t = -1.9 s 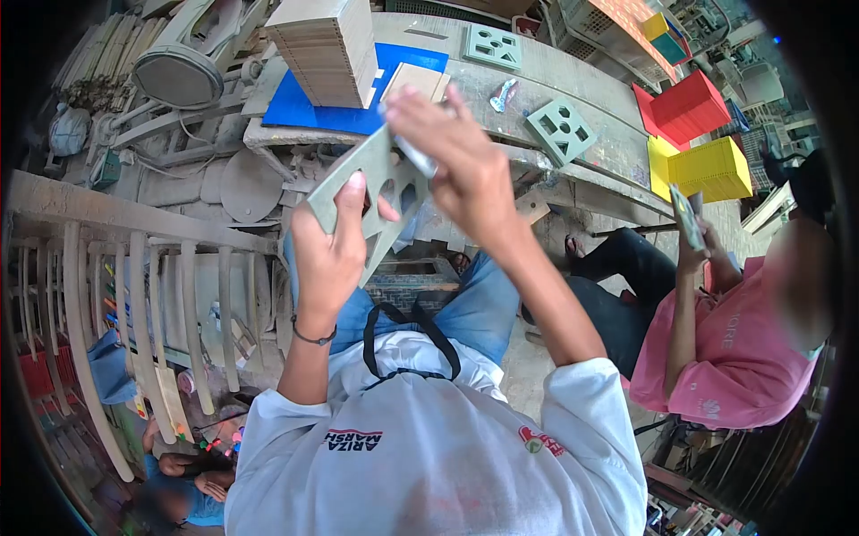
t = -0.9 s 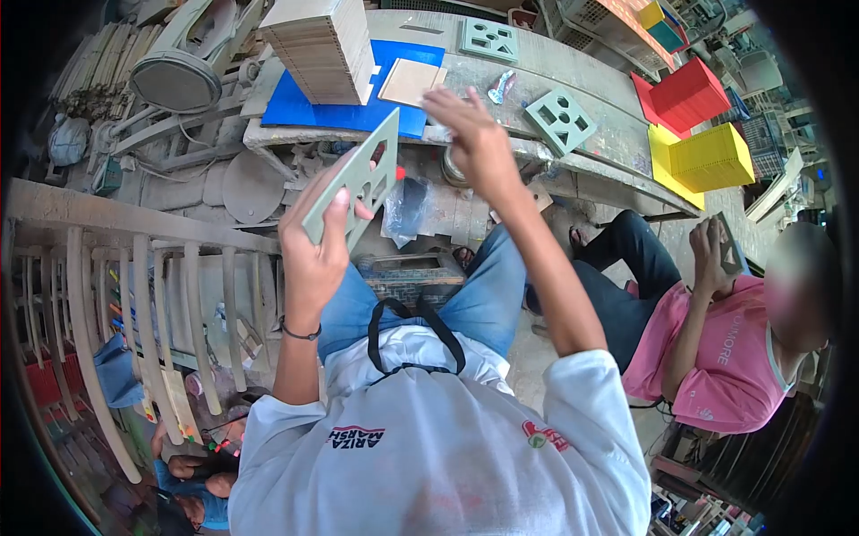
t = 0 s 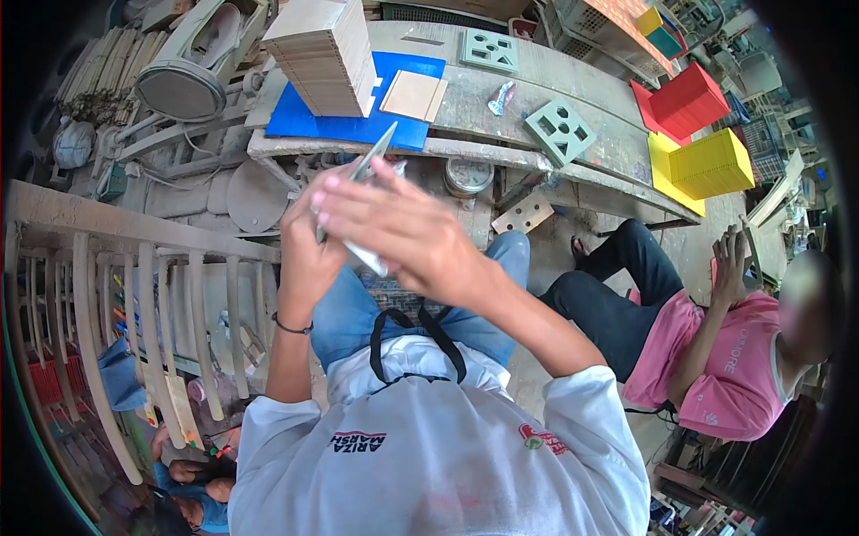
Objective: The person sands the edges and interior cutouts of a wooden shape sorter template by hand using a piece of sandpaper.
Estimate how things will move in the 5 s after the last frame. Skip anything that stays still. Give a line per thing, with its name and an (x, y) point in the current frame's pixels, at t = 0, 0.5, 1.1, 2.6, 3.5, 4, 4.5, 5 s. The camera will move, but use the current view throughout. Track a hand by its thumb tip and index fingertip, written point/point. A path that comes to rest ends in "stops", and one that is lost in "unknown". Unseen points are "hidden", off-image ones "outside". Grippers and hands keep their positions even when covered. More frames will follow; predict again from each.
green wooden shape sorter template: (360, 174) (361, 191) (344, 219) (354, 195) (361, 198) (351, 181) (355, 192) (345, 204)
folded piece of sandpaper: (362, 255) (377, 214) (393, 170) (414, 193) (429, 161) (401, 250) (416, 193) (428, 148)
left hand: (344, 193)/(352, 164) (348, 202)/(360, 173) (332, 194)/(350, 191) (342, 225)/(355, 173) (356, 220)/(337, 176) (352, 219)/(325, 138) (344, 207)/(358, 172) (329, 209)/(336, 183)
right hand: (380, 233)/(324, 218) (454, 143)/(411, 107) (396, 202)/(332, 181) (437, 186)/(378, 176) (451, 168)/(401, 147) (411, 227)/(357, 213) (470, 152)/(435, 120) (430, 177)/(380, 150)

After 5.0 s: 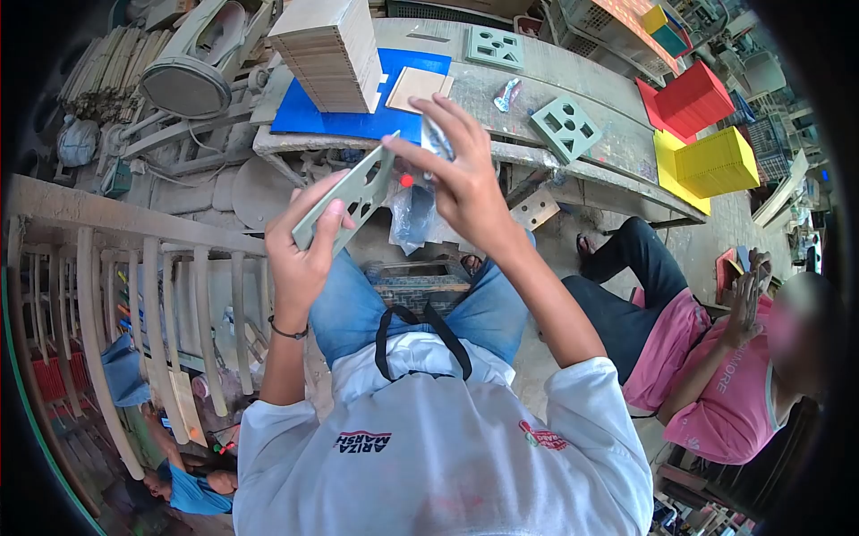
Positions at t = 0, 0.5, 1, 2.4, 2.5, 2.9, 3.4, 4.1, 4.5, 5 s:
green wooden shape sorter template: (352, 198) (360, 220) (331, 201) (339, 143) (327, 133) (334, 130) (336, 129) (372, 152) (364, 159) (373, 157)
folded piece of sandpaper: (435, 142) (448, 161) (450, 198) (454, 205) (442, 205) (428, 196) (427, 233) (470, 178) (460, 195) (456, 200)
left hand: (335, 203)/(342, 177) (301, 198)/(316, 175) (249, 189)/(275, 158) (292, 149)/(332, 146) (283, 148)/(329, 145) (290, 161)/(336, 135) (299, 148)/(330, 128) (328, 156)/(350, 165) (292, 150)/(330, 160) (302, 142)/(331, 145)
right hand: (437, 171)/(386, 144) (414, 141)/(406, 140) (413, 186)/(408, 187) (421, 165)/(414, 173) (423, 160)/(415, 172) (425, 144)/(413, 154) (394, 210)/(393, 201) (440, 173)/(453, 152) (429, 195)/(435, 172) (423, 192)/(430, 177)

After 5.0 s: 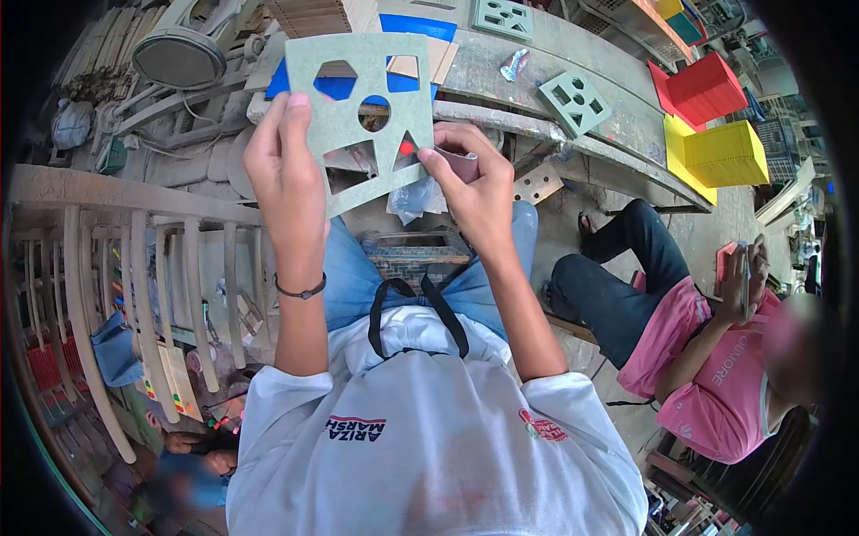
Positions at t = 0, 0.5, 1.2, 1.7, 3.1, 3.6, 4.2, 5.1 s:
green wooden shape sorter template: (368, 115) (374, 92) (335, 112) (351, 120) (380, 138) (376, 133) (316, 116) (339, 138)
folded piece of sandpaper: (458, 165) (430, 177) (436, 181) (423, 186) (397, 199) (401, 198) (393, 207) (407, 189)
left hand: (290, 99)/(322, 102) (371, 184)/(336, 62) (242, 86)/(328, 43) (295, 69)/(370, 56) (383, 79)/(402, 92) (363, 74)/(390, 78) (282, 153)/(275, 79) (350, 234)/(300, 85)
right hand: (423, 155)/(430, 140) (398, 159)/(402, 158) (417, 184)/(411, 140) (422, 193)/(381, 163) (409, 204)/(372, 183) (421, 201)/(368, 182) (366, 213)/(346, 190) (378, 208)/(376, 218)

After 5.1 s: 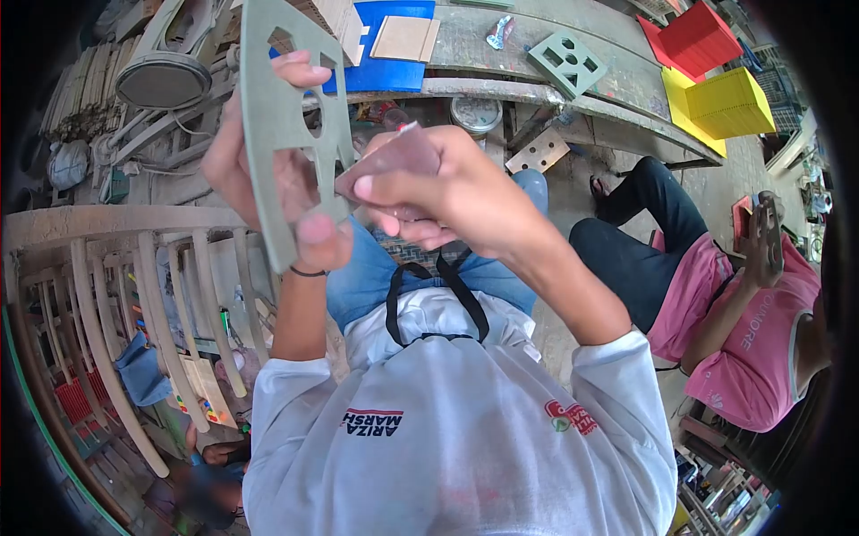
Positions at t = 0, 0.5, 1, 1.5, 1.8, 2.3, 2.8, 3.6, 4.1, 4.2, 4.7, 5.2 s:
green wooden shape sorter template: (298, 123) (317, 134) (319, 135) (275, 130) (302, 133) (303, 128) (362, 155) (370, 145) (366, 143) (363, 139) (357, 130) (296, 130)
folded piece of sandpaper: (392, 166) (387, 190) (390, 184) (367, 198) (370, 203) (379, 195) (371, 129) (399, 136) (400, 132) (394, 146) (454, 113) (399, 147)
left hand: (320, 218)/(256, 81) (338, 222)/(292, 100) (368, 253)/(318, 91) (224, 210)/(219, 95) (280, 190)/(256, 95) (243, 140)/(272, 82) (312, 85)/(380, 89) (340, 107)/(390, 122) (338, 115)/(380, 132) (337, 120)/(376, 136) (376, 188)/(355, 136) (228, 178)/(266, 87)
right hand: (364, 190)/(364, 200) (360, 187)/(359, 202) (357, 193)/(358, 205) (349, 213)/(324, 200) (359, 219)/(330, 202) (361, 210)/(339, 196) (360, 164)/(348, 89) (416, 145)/(380, 115) (432, 140)/(376, 108) (417, 150)/(363, 125) (405, 134)/(416, 89) (350, 164)/(380, 104)

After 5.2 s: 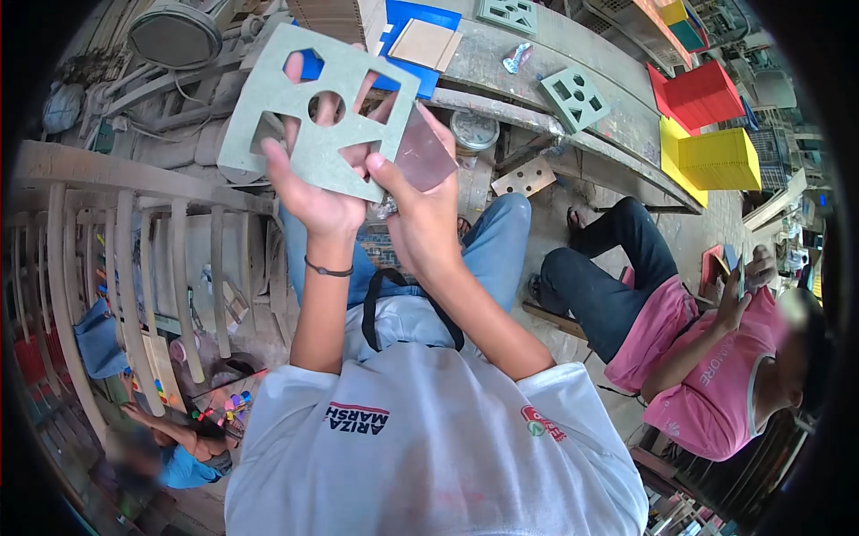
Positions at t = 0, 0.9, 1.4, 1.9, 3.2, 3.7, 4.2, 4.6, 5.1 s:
green wooden shape sorter template: (326, 110) (286, 98) (281, 102) (290, 116) (361, 124) (319, 112) (310, 119) (327, 124) (329, 133)
folded piece of sandpaper: (421, 150) (355, 206) (366, 199) (390, 181) (393, 207) (484, 455) (445, 252) (401, 179) (412, 174)
left hand: (254, 142)/(302, 58) (212, 114)/(284, 36) (238, 134)/(276, 43) (304, 172)/(302, 70) (313, 75)/(402, 78) (241, 82)/(340, 54) (234, 92)/(332, 51) (265, 100)/(331, 55) (263, 92)/(353, 78)
right hand: (371, 157)/(409, 104) (387, 206)/(320, 171) (375, 207)/(334, 163) (356, 190)/(336, 160) (405, 209)/(370, 183) (550, 503)/(492, 447) (458, 247)/(424, 222) (428, 187)/(390, 143) (430, 188)/(391, 159)

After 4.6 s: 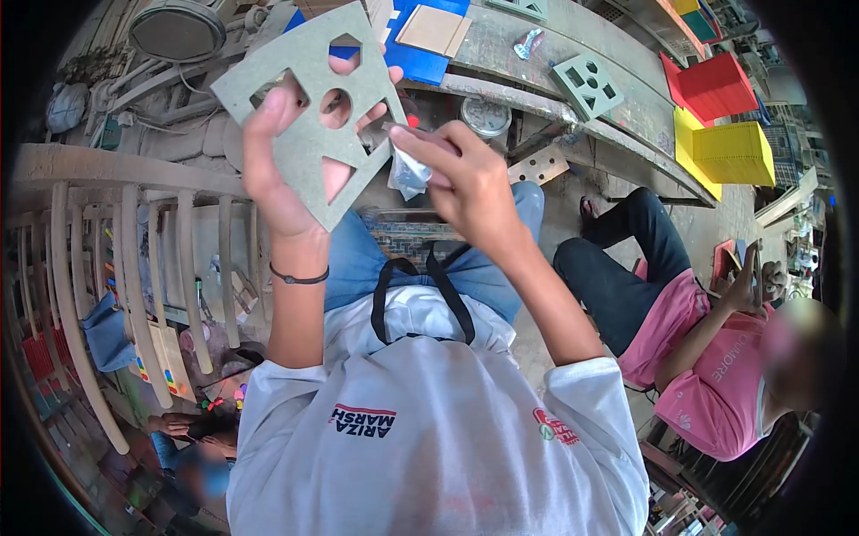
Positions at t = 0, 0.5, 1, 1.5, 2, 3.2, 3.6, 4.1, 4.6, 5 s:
green wooden shape sorter template: (329, 110) (332, 119) (337, 135) (349, 134) (374, 169) (336, 140) (338, 133) (350, 133) (361, 142) (366, 140)
folded piece of sandpaper: (409, 166) (421, 161) (423, 171) (438, 155) (439, 148) (367, 181) (406, 165) (426, 158) (414, 211) (423, 191)
left hand: (262, 86)/(333, 39) (262, 79)/(356, 62) (272, 80)/(369, 75) (308, 105)/(377, 88) (383, 234)/(379, 124) (340, 195)/(346, 78) (303, 161)/(344, 74) (316, 179)/(370, 69) (313, 96)/(382, 89) (316, 77)/(386, 95)
right hand: (438, 175)/(397, 129) (440, 176)/(398, 145) (441, 184)/(394, 165) (430, 161)/(415, 128) (415, 130)/(402, 146) (381, 191)/(367, 172) (395, 175)/(375, 150) (407, 171)/(387, 163) (431, 216)/(395, 192) (444, 191)/(403, 169)

